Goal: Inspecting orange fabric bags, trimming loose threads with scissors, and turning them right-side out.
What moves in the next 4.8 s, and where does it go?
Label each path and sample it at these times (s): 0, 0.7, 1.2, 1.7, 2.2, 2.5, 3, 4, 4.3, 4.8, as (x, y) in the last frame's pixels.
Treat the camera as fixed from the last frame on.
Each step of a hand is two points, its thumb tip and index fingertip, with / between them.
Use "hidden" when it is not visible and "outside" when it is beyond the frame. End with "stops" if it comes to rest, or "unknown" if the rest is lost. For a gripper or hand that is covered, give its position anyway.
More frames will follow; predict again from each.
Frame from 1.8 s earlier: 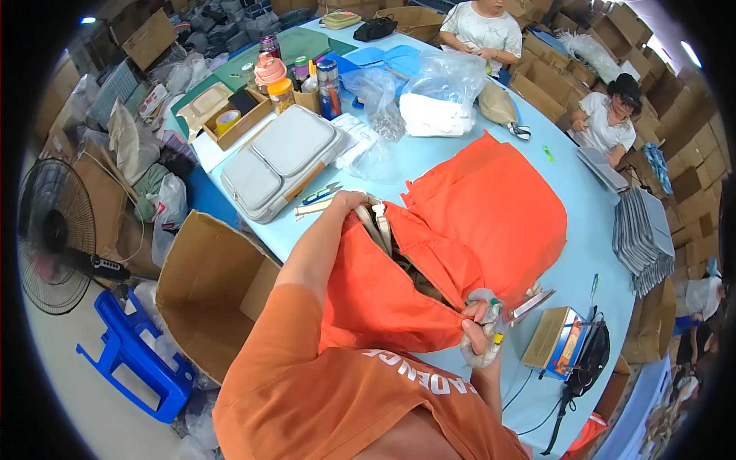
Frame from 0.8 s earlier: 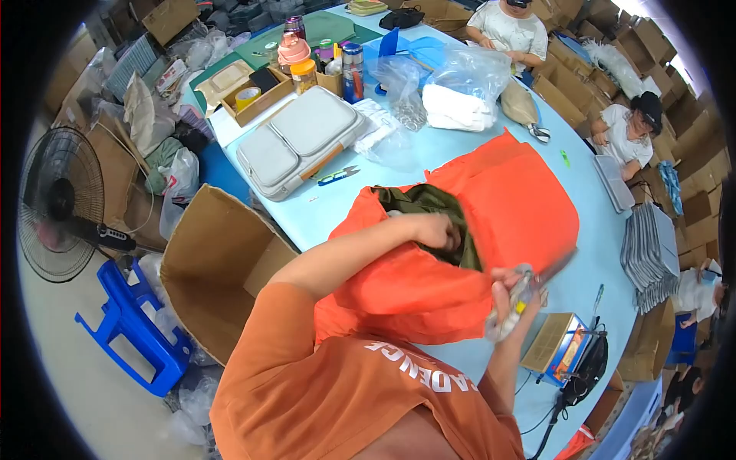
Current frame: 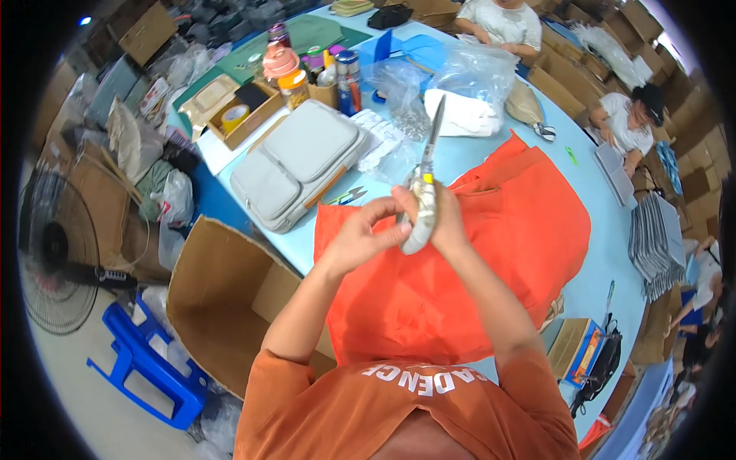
orange fabric bag with olive lining: (414, 293) (423, 269) (426, 270) (411, 269) (426, 278) (508, 319) (514, 359) (503, 336) (510, 330) (505, 337)
large scissors with cloth-wrapped handles: (424, 184) (417, 176) (402, 175) stops
black power cord with plug: (538, 396) (538, 396) (538, 396) (538, 396) (538, 396) (538, 396) (538, 396) (449, 355) (461, 359) (464, 346)
left hand: (407, 221)/(398, 199) (401, 186)/(392, 194) (380, 197)/(366, 203) (313, 221)/(309, 220) (244, 193)/(241, 178) (315, 6)/(329, 1) (554, 323)/(554, 322) (500, 294)/(495, 288) (505, 276)/(500, 271) (524, 270)/(521, 264)
right hand: (399, 189)/(414, 201) (464, 232)/(473, 231) (515, 228)/(518, 219) (482, 197)/(494, 193) (534, 254)/(534, 253) (526, 379)/(525, 371) (547, 401)/(545, 396) (462, 416)/(460, 415) (480, 390)/(481, 388) (480, 381)/(479, 380)

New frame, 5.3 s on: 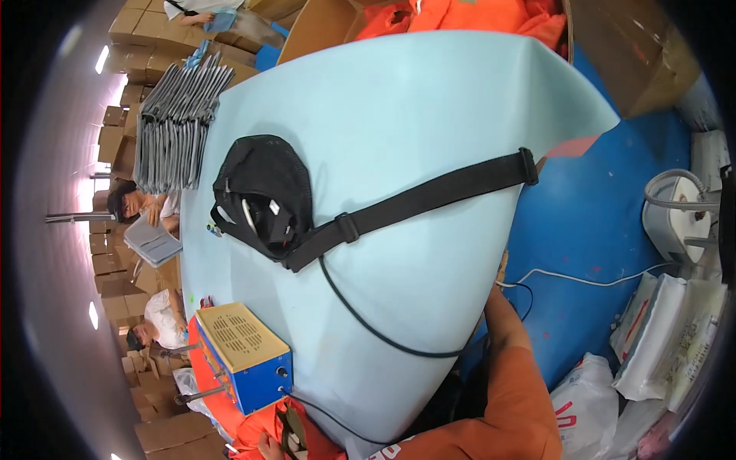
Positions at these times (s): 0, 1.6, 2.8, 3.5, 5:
orange fabric bag with olive lining: (285, 435) outside outside (266, 458) (268, 449)
black power cord with plug: (357, 435) outside stops
left hand: (272, 437)/(273, 438) outside outside/(254, 456) outside outside
right hand: (476, 267)/(480, 258) (316, 445)/(308, 438) outside (136, 325)/(150, 335) (204, 346)/(213, 346)

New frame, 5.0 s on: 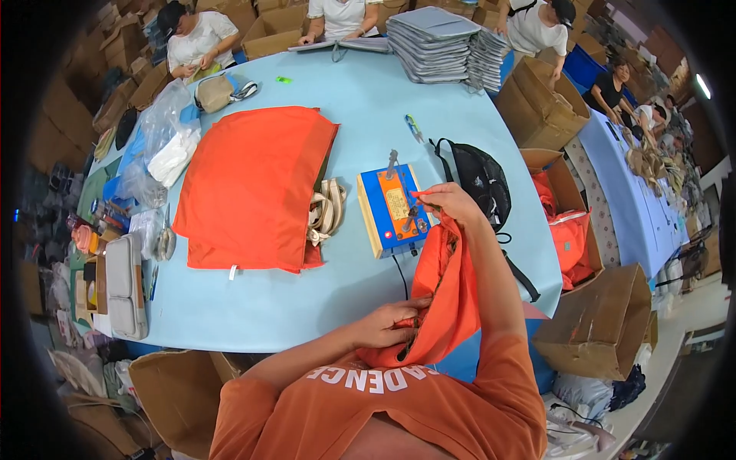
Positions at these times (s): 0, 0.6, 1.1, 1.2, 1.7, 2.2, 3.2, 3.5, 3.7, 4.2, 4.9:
orange fabric bag with olive lining: (443, 293) (441, 291) (441, 292) (441, 291) (439, 289) (438, 287) (432, 294) (432, 295) (431, 293) (384, 293) (321, 296)
left hand: (416, 334)/(417, 327) (416, 329)/(417, 324) (412, 327)/(413, 323) (413, 325)/(416, 321) (410, 323)/(417, 316) (408, 320)/(420, 308) (373, 292)/(391, 294) (375, 295)/(391, 292) (372, 297)/(380, 294) (271, 237)/(282, 236) (331, 194)/(331, 199)
right hand: (425, 198)/(421, 201) (421, 198)/(417, 202) (421, 198)/(419, 202) (421, 198)/(419, 202) (418, 194)/(417, 198) (417, 188)/(415, 194) (415, 189)/(415, 195) (417, 189)/(416, 196) (422, 190)/(419, 196) (494, 230)/(486, 237) (394, 286)/(384, 289)

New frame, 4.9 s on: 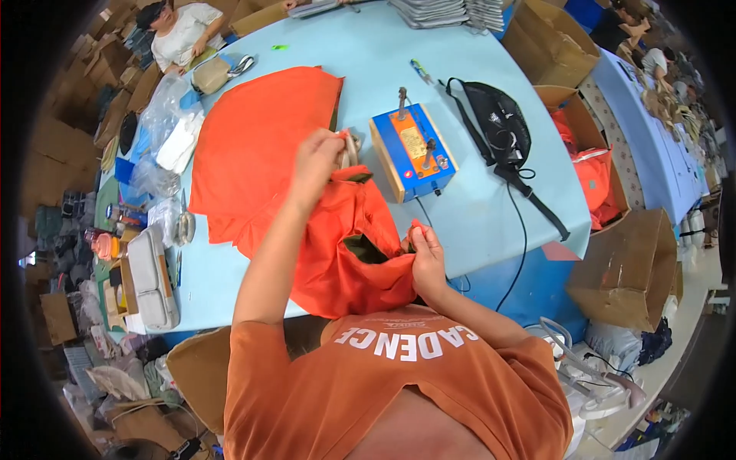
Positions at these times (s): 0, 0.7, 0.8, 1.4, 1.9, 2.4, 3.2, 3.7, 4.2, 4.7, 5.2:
orange fabric bag with olive lining: (345, 247) (354, 242) (354, 240) (354, 234) (356, 235) (357, 232) (358, 236) (357, 234) (369, 232) (358, 241) (424, 224)
left hand: (343, 141)/(344, 145) (398, 133)/(398, 141) (399, 133)/(399, 140) (411, 134)/(408, 139) (411, 137)/(407, 143) (411, 132)/(410, 138) (410, 132)/(407, 138) (411, 131)/(410, 136) (336, 123)/(340, 128) (225, 195)/(231, 197) (410, 269)/(408, 279)

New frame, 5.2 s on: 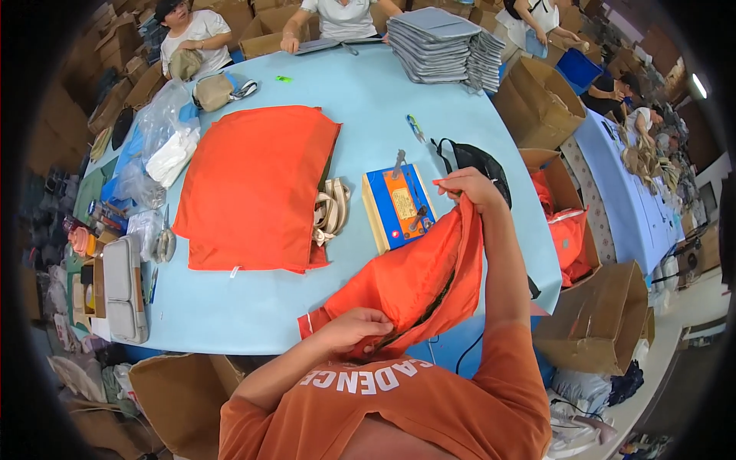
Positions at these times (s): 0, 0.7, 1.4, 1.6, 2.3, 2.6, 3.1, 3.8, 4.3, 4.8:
orange fabric bag with olive lining: (408, 282) (411, 277) (412, 281) (412, 288) (274, 287) (245, 330) (271, 316) (213, 316) (204, 314) (206, 313)
left hand: (392, 322)/(390, 331) (402, 325)/(399, 334) (396, 322)/(394, 330) (376, 312)/(378, 318) (81, 234)/(87, 227) (124, 349)/(135, 353) (200, 336)/(207, 339) (157, 321)/(149, 325) (210, 316)/(190, 302) (178, 297)/(168, 292)
right hand: (446, 182)/(444, 189) (425, 188)/(427, 192) (422, 190)/(424, 195) (441, 192)/(440, 199) (494, 236)/(468, 245) (352, 325)/(349, 334) (343, 344)/(345, 349) (260, 315)/(262, 287) (269, 338)/(264, 325) (271, 295)/(276, 295)

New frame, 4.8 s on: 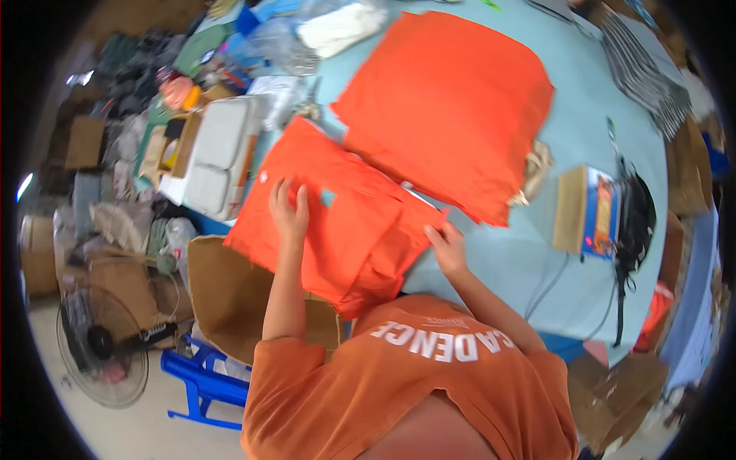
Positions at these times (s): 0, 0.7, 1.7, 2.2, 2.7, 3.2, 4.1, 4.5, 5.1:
orange fabric bag with olive lining: (339, 219) (379, 228) (399, 227) (434, 260) (574, 324) (597, 313) (599, 306) (592, 312) (516, 256)
left hand: (306, 188)/(294, 177) (300, 197)/(291, 195) (357, 146)/(350, 155) (379, 181)/(377, 185) (533, 308)/(528, 306) (566, 324)/(558, 324) (564, 321)/(559, 322) (553, 304)/(549, 303) (572, 168)/(565, 154)
right hand: (430, 229)/(433, 230) (503, 256)/(503, 243) (499, 207)/(491, 198) (556, 246)/(545, 243) (654, 279)/(649, 280) (631, 240)/(627, 237) (623, 237)/(622, 225) (632, 250)/(633, 249) (561, 293)/(555, 293)

